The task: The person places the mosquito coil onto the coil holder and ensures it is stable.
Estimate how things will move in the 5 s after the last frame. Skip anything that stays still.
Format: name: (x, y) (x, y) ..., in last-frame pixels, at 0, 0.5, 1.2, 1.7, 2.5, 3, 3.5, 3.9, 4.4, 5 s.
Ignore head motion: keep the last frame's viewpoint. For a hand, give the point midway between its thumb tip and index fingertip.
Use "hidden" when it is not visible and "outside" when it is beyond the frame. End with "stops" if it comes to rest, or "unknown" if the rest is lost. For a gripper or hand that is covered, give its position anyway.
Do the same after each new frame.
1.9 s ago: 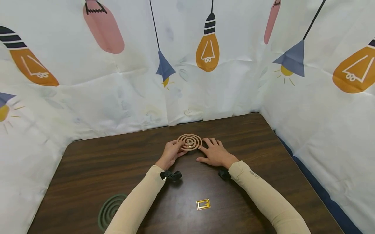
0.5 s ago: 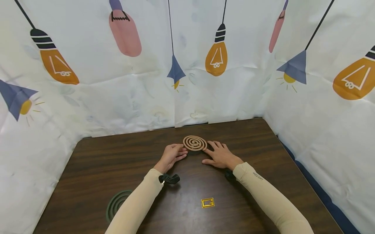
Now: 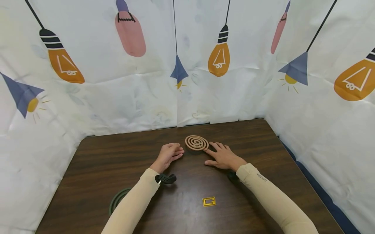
left hand: (174, 145) (168, 147) (161, 152) (155, 157) (140, 161) (131, 164) (121, 170) (116, 177) (113, 187) (115, 191)

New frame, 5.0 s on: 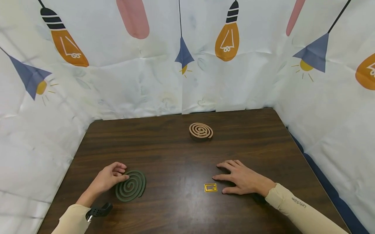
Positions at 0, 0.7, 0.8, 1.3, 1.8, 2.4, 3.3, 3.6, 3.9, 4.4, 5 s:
dark green mosquito coil: (130, 186) (130, 186) (130, 186) (130, 186) (130, 185) (130, 185) (129, 182) (130, 182) (132, 180) (139, 173) (150, 169)
small yellow metal coil holder: (210, 188) (210, 188) (210, 188) (210, 188) (210, 188) (210, 186) (209, 182) (209, 182) (209, 181) (208, 180) (208, 179)
left hand: (120, 175) (118, 177) (119, 177) (118, 177) (119, 178) (119, 178) (118, 179) (121, 178) (123, 174) (130, 169) (141, 166)

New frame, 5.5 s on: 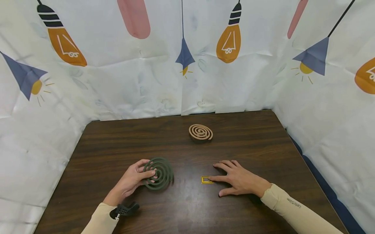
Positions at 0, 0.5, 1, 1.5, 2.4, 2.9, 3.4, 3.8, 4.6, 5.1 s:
dark green mosquito coil: (157, 174) (162, 173) (169, 173) (175, 174) (183, 175) (186, 174) (188, 173) (190, 172) (194, 174) (196, 175)
left hand: (147, 170) (153, 170) (160, 168) (166, 168) (174, 169) (178, 169) (180, 168) (181, 167) (186, 169) (188, 170)

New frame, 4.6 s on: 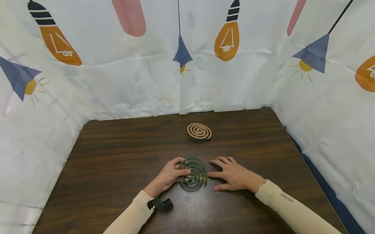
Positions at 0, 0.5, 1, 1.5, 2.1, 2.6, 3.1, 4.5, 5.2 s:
dark green mosquito coil: (193, 174) (195, 175) (197, 176) (198, 176) stops
left hand: (184, 169) (187, 170) (188, 171) (189, 172) (191, 172) stops

